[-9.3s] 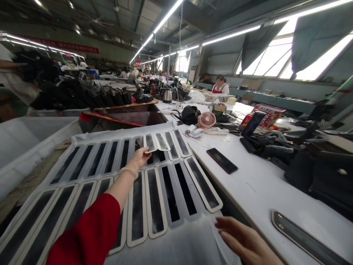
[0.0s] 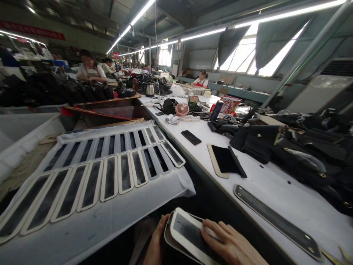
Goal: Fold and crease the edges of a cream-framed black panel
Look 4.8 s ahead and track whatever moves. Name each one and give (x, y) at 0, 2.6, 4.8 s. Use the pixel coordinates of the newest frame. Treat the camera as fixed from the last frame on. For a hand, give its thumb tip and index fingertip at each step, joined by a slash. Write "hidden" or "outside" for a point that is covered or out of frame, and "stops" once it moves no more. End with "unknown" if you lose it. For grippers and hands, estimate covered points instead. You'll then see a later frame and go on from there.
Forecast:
cream-framed black panel: (196, 236) (185, 235) (183, 235)
black bag body with cream trim: (179, 249) (192, 239) (189, 240)
left hand: (165, 213)/(176, 213) (166, 209)/(175, 214) (171, 208)/(182, 216)
right hand: (211, 264)/(197, 235) (204, 244)/(186, 225) (181, 245)/(174, 220)

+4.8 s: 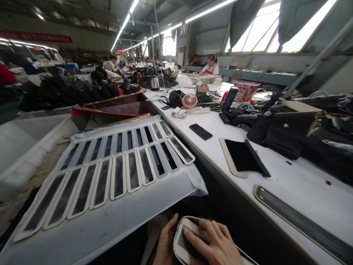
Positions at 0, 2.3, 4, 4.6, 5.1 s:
cream-framed black panel: (194, 245) (194, 241) (207, 251) (225, 260) (225, 262)
black bag body with cream trim: (201, 252) (203, 244) (213, 252) (228, 264) outside
right hand: (192, 255)/(183, 229) (186, 252)/(182, 227) (184, 253)/(183, 227) (188, 245)/(187, 228) (188, 238)/(187, 232)

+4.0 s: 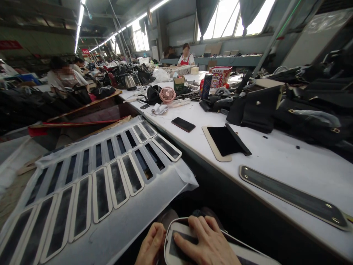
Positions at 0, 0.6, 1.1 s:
cream-framed black panel: (201, 252) (219, 258) (219, 260)
black bag body with cream trim: (207, 252) (222, 261) (222, 264)
left hand: (160, 227)/(162, 240) (172, 226)/(166, 240) (169, 224)/(166, 239)
right hand: (178, 263)/(173, 234) (180, 254)/(177, 235) (178, 248)/(177, 240)

